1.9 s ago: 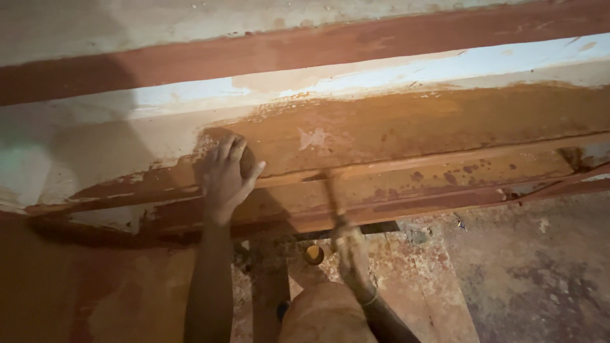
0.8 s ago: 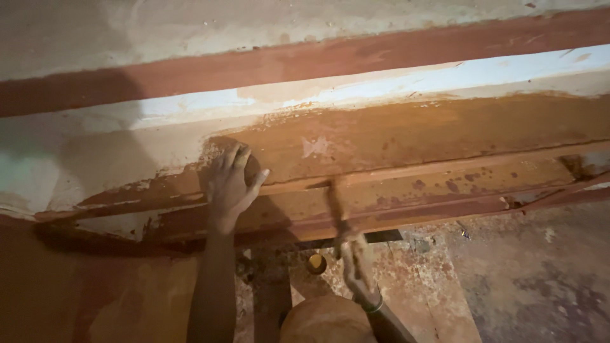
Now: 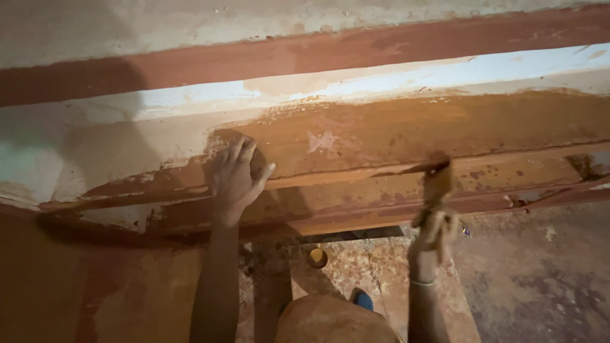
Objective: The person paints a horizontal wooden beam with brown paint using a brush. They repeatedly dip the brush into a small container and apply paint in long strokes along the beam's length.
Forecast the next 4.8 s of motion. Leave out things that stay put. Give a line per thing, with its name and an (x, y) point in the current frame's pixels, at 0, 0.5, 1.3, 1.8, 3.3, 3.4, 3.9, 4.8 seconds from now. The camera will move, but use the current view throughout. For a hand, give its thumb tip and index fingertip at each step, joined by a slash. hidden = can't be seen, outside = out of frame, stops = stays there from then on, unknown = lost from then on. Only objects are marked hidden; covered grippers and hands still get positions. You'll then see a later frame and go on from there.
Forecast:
paint-covered flat paintbrush: (437, 201) (337, 220) (414, 201) (366, 215) (468, 208) (428, 197) (389, 212) (341, 220)
right hand: (438, 218)/(436, 211) (349, 240)/(345, 237) (420, 216)/(430, 206) (378, 230)/(372, 220) (465, 217)/(460, 216) (429, 217)/(423, 212) (398, 229)/(389, 226) (355, 242)/(347, 240)

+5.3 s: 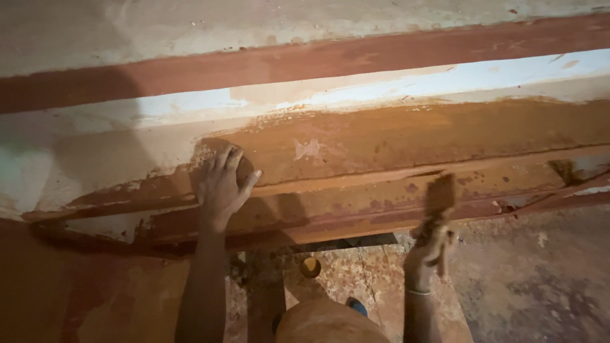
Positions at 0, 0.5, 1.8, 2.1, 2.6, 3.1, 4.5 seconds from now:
paint-covered flat paintbrush: (437, 214) (349, 221) (513, 197) (482, 195) (437, 210) (422, 200) (500, 194)
left hand: (258, 173)/(239, 150) (257, 172)/(239, 149) (350, 190)/(324, 160) (351, 191)/(323, 161) (348, 188)/(325, 161) (348, 191)/(327, 163) (421, 177)/(405, 156)
right hand: (437, 225)/(433, 218) (376, 238)/(370, 232) (523, 213)/(515, 210) (477, 210)/(472, 207) (444, 225)/(434, 226) (425, 228)/(419, 221) (519, 211)/(508, 213)

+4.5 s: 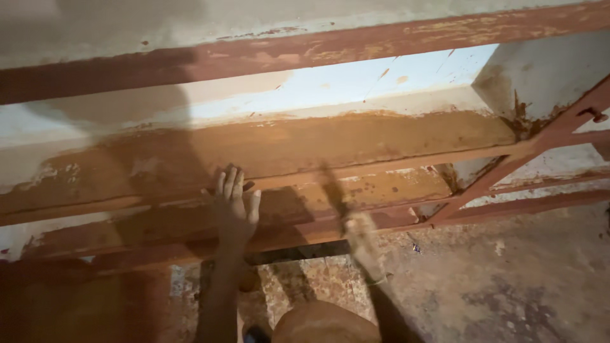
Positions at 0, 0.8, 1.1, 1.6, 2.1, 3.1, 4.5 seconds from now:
paint-covered flat paintbrush: (341, 207) (330, 211) (341, 208) (435, 196) (323, 216) (312, 218) (417, 200)
right hand: (355, 224)/(349, 225) (335, 230)/(330, 230) (363, 228)/(354, 225) (435, 207)/(431, 208) (339, 234)/(334, 233) (328, 233)/(324, 232) (418, 213)/(416, 210)

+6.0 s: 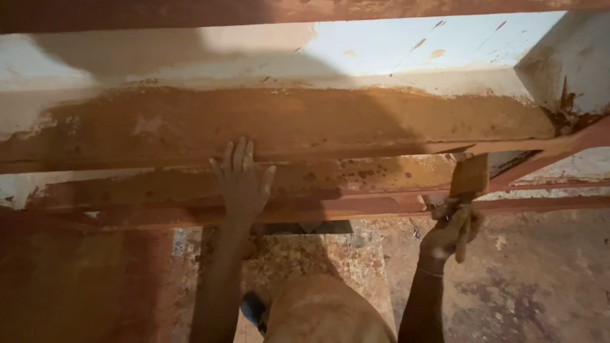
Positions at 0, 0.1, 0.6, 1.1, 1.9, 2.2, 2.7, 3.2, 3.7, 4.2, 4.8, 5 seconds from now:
paint-covered flat paintbrush: (464, 195) (457, 190) (347, 199) (457, 195) (390, 193) (405, 189) (341, 191) (436, 185) (341, 196) (448, 189) (376, 184) (330, 195)
right hand: (461, 207)/(456, 205) (455, 204)/(450, 202) (358, 218)/(353, 219) (451, 207)/(450, 201) (386, 207)/(381, 208) (399, 203)/(396, 201) (339, 211)/(335, 214) (433, 199)/(429, 197) (346, 215)/(342, 214) (454, 206)/(450, 202) (374, 203)/(368, 205) (343, 218)/(335, 219)

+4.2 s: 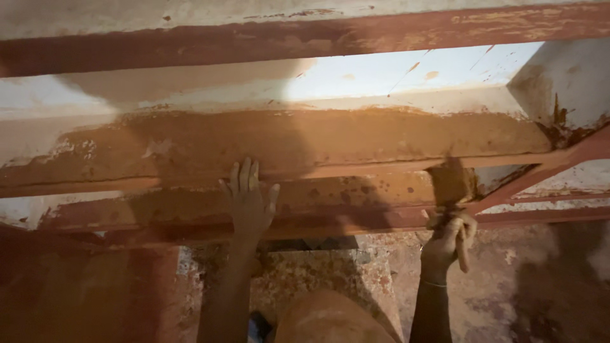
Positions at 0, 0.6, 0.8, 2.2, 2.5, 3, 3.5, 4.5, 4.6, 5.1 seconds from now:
paint-covered flat paintbrush: (451, 204) (380, 200) (335, 212) (368, 206) (456, 207) (373, 200) (387, 204) (318, 213) (324, 209) (463, 211)
right hand: (457, 220)/(453, 216) (379, 219)/(372, 221) (348, 235)/(341, 235) (381, 223)/(371, 222) (453, 220)/(445, 216) (373, 220)/(369, 218) (398, 221)/(390, 222) (332, 236)/(326, 236) (340, 232)/(332, 234) (467, 222)/(454, 214)

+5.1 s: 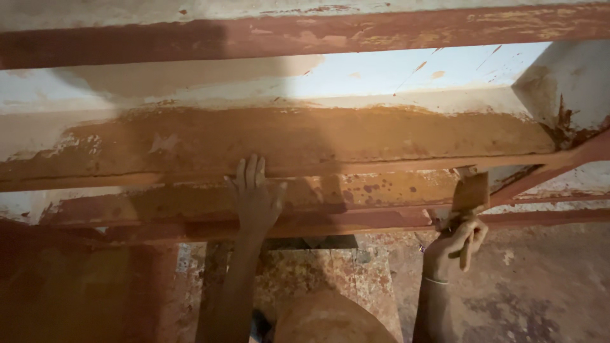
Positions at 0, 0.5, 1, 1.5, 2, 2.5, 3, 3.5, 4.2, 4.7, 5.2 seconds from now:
paint-covered flat paintbrush: (468, 211) (321, 211) (419, 207) (366, 203) (439, 206) (357, 205) (427, 204) (367, 205) (461, 210) (351, 203) (436, 207)
right hand: (472, 221)/(459, 213) (338, 224)/(330, 227) (425, 220)/(413, 218) (375, 223)/(369, 220) (444, 220)/(436, 217) (369, 223)/(364, 225) (427, 221)/(422, 219) (370, 221)/(364, 221) (459, 221)/(451, 219) (358, 224)/(354, 223) (437, 221)/(432, 218)

